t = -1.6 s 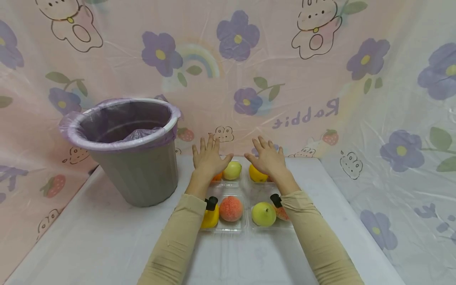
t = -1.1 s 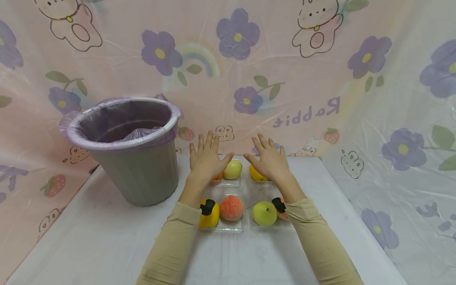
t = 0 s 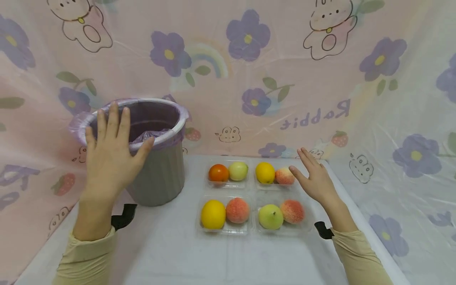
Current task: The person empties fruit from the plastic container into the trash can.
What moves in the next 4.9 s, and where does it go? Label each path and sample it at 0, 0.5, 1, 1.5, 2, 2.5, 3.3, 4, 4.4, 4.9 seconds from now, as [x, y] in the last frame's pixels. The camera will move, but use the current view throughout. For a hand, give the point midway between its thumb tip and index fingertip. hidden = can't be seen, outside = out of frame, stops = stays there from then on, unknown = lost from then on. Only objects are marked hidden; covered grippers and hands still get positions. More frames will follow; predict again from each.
clear plastic container: [282, 219] [282, 219] [282, 219] [282, 219] [281, 217] [281, 217] [285, 221] [286, 212] [278, 196] [267, 169]
green pear: [271, 217] [271, 217] [271, 217] [271, 217] [271, 217] [270, 218] [272, 221] [272, 212] [265, 195] [253, 167]
red-pink peach: [292, 211] [292, 211] [292, 211] [292, 211] [292, 211] [293, 212] [296, 215] [297, 207] [290, 193] [280, 170]
left hand: [138, 124] [96, 134] [99, 139] [100, 140] unknown
right hand: [297, 159] [308, 182] [303, 193] [297, 198] [296, 199] [298, 199] [302, 199] [305, 190] [303, 176] [295, 151]

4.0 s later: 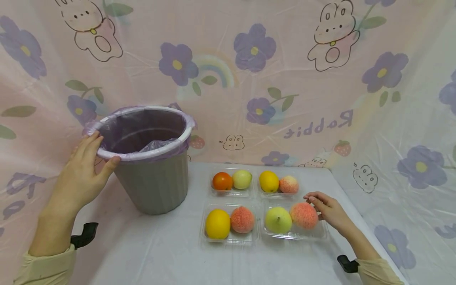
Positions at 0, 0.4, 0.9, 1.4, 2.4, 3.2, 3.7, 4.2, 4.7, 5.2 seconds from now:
clear plastic container: [294, 221] [286, 205] [275, 179] [254, 150] [188, 107] [150, 119] [150, 122] [148, 121] [154, 116] [164, 104]
green pear: [278, 220] [271, 203] [259, 175] [238, 148] [173, 105] [136, 115] [139, 126] hidden hidden hidden
red-pink peach: [304, 215] [298, 202] [288, 179] [268, 152] [204, 108] [161, 119] [163, 127] hidden hidden hidden
right hand: [310, 198] [308, 184] [300, 159] [281, 131] [218, 87] [171, 91] [165, 101] [156, 105] [161, 99] [185, 84]

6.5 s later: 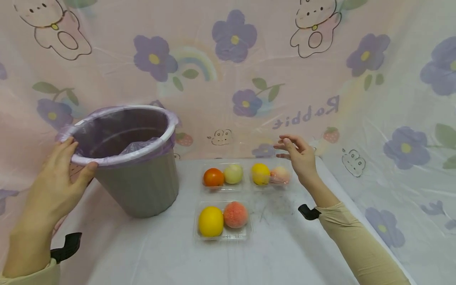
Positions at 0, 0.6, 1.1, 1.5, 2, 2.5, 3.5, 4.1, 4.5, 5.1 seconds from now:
clear plastic container: [269, 164] [282, 200] [283, 212] [280, 217] stops
right hand: [284, 138] [300, 181] [298, 190] [295, 193] [294, 195] [301, 174] [289, 160] [283, 162] stops

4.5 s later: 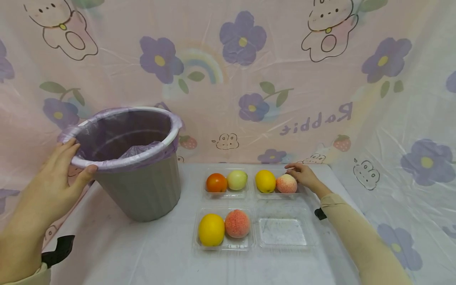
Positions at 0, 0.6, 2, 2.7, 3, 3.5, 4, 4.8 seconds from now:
clear plastic container: [276, 184] [276, 185] [280, 175] [259, 155] [249, 144] [226, 128] [192, 117] [139, 114]
yellow lemon: [265, 181] [265, 181] [267, 171] [245, 149] [234, 137] [209, 121] [177, 110] [126, 107]
pale cream-pink peach: [286, 184] [286, 184] [291, 176] [271, 157] [261, 144] [237, 128] [208, 115] [153, 112]
right hand: [289, 170] [290, 168] [299, 158] [282, 138] [274, 124] [252, 105] [224, 88] [172, 84]

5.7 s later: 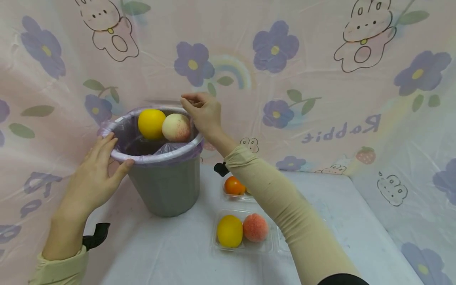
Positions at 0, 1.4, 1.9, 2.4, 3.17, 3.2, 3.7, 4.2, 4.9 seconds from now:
clear plastic container: [164, 122] [164, 119] [174, 106] [209, 105] [267, 132] [268, 134] [288, 157] [298, 176] [299, 191]
right hand: [183, 97] [176, 96] [196, 84] [239, 82] [288, 114] [289, 116] [302, 141] [314, 159] [315, 175]

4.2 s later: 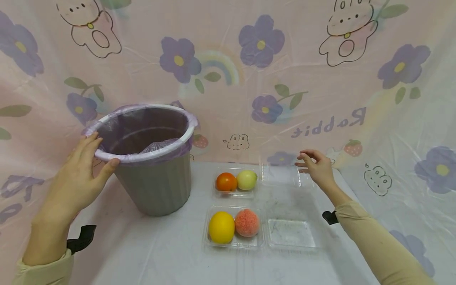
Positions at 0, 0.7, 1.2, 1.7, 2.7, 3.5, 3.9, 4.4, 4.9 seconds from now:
clear plastic container: [287, 171] [289, 186] [287, 194] stops
right hand: [303, 154] [305, 170] [303, 175] [303, 176] [293, 176] [259, 198] [255, 207] [251, 209] [249, 209]

